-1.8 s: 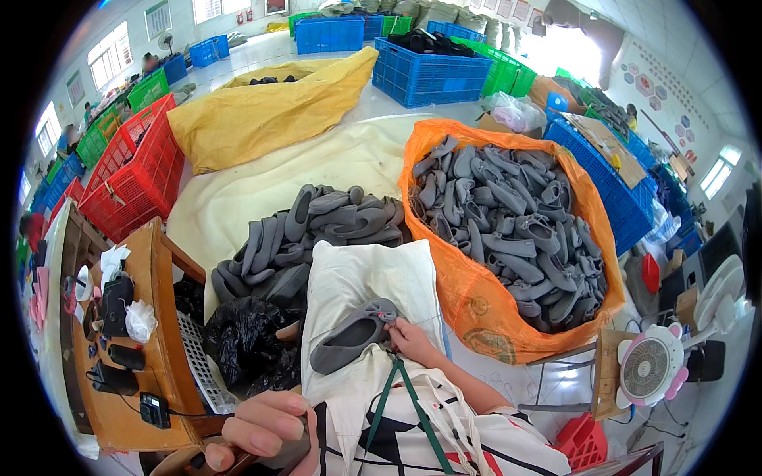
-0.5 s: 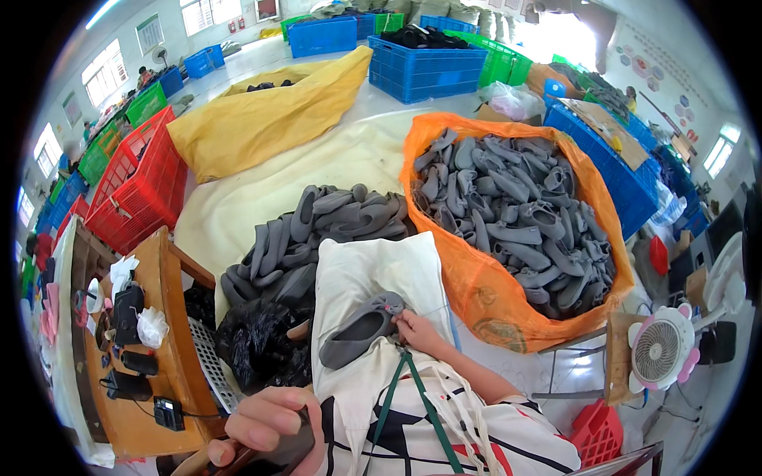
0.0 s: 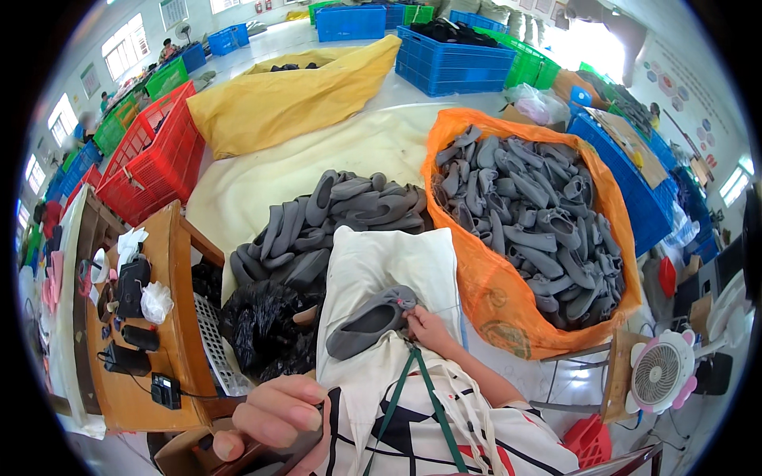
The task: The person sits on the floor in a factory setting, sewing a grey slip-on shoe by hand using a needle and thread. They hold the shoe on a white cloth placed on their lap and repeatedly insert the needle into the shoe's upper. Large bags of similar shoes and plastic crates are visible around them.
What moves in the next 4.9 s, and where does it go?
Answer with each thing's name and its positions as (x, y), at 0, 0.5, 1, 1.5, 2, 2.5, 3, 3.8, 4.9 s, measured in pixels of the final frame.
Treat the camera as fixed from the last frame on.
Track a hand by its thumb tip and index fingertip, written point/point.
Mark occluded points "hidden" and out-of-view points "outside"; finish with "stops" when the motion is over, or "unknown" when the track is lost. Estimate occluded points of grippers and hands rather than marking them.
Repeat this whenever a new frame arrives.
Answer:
dark mobile phone: (280, 453) (270, 451) (269, 453) (272, 454) (272, 455) (273, 455) outside (265, 464) (349, 408)
left hand: (228, 472)/(245, 430) outside/(222, 422) outside/(216, 432) (229, 448)/(268, 439) (229, 451)/(268, 440) (230, 475)/(228, 425) outside/(198, 469) outside/(205, 455) (325, 464)/(305, 391)

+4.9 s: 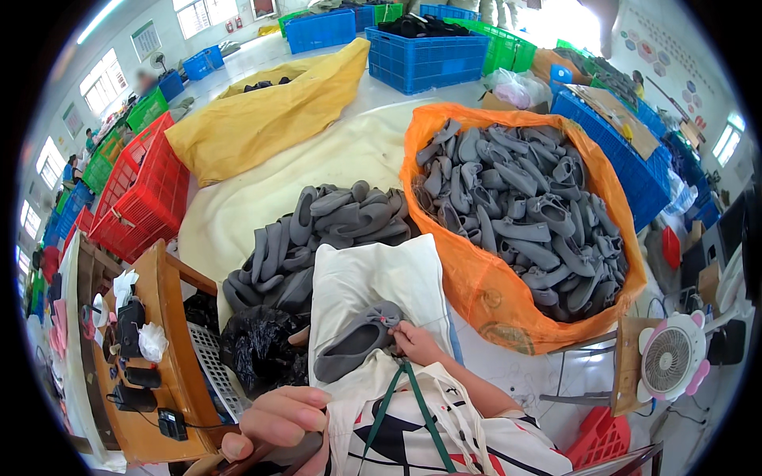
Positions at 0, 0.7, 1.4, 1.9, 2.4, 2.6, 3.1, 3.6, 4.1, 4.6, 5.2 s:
dark mobile phone: (283, 458) (255, 473) outside outside outside outside outside outside outside outside outside
left hand: outside/(232, 446) outside/(207, 458) outside outside outside outside outside outside outside outside outside

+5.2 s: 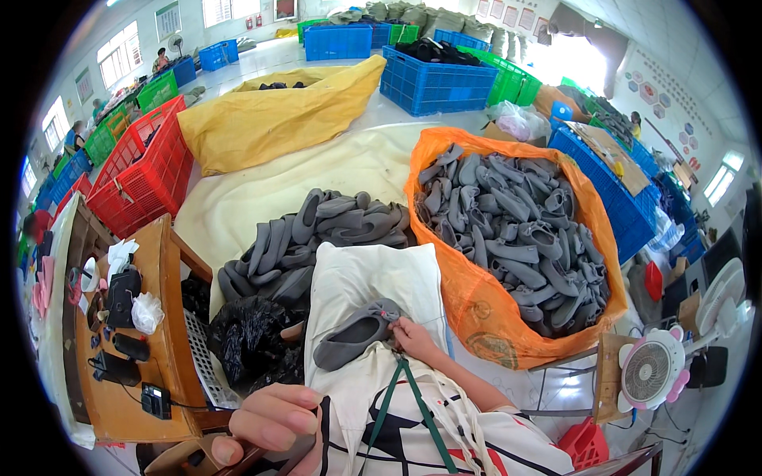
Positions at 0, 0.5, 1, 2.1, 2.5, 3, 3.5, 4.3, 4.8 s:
dark mobile phone: (274, 458) (273, 460) outside outside outside (283, 411) (276, 401) (292, 399) (317, 392)
left hand: outside/(230, 457) outside/(229, 436) outside/(218, 474) outside outside/(213, 465) (273, 435)/(218, 403) (289, 390)/(226, 378) (276, 429)/(236, 390) (302, 416)/(263, 373)

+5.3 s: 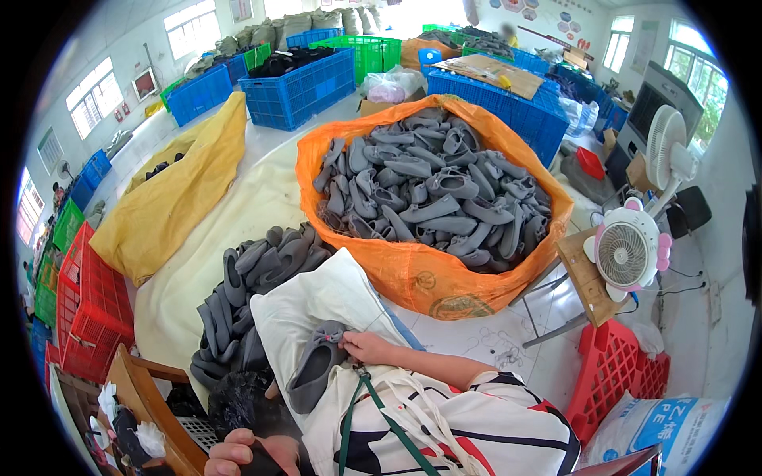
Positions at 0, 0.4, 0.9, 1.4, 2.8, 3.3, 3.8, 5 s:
dark mobile phone: (262, 462) (266, 469) outside outside outside stops
left hand: outside/(210, 465) outside/(211, 472) (297, 475)/outside outside outside outside outside outside

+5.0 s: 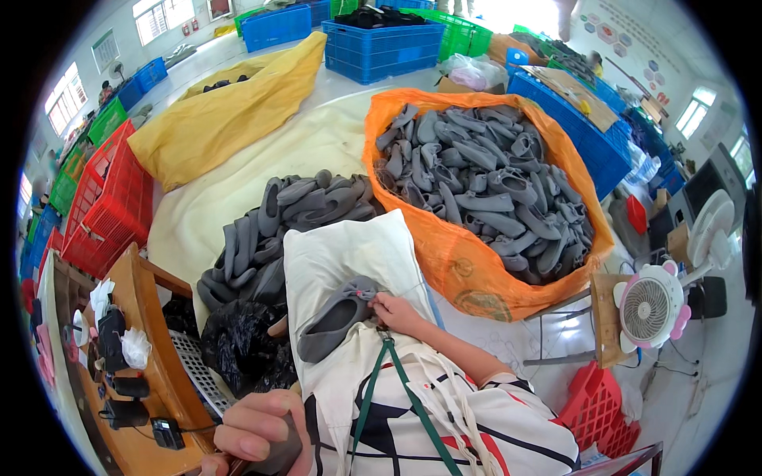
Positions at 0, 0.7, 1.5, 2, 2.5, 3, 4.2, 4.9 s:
left hand: (311, 471)/(253, 445) outside/(262, 447) (314, 468)/(233, 467) (319, 465)/(222, 468) (323, 466)/(221, 459) outside/(217, 457) outside/(223, 443) (318, 465)/(210, 457)

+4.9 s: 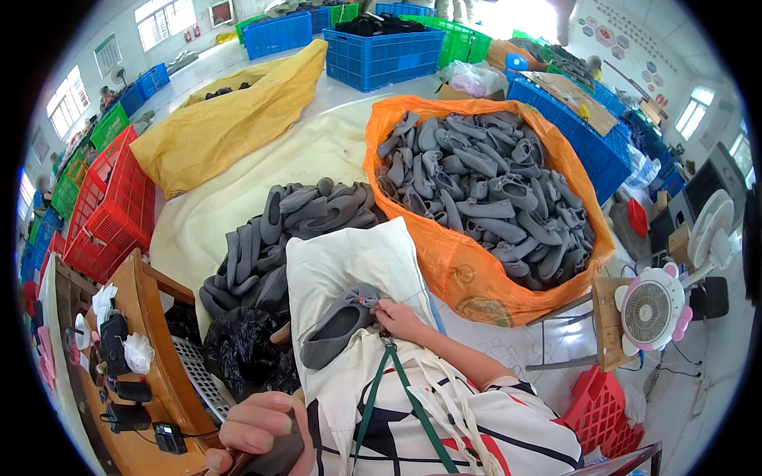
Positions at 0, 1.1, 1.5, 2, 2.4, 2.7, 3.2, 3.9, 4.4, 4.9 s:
left hand: (324, 466)/(217, 456) outside/(225, 454) outside/(220, 453) outside/(226, 452) outside/(241, 445) outside/(243, 449) (317, 463)/(233, 449) outside/(221, 462) outside/(224, 450) (311, 469)/(221, 456)

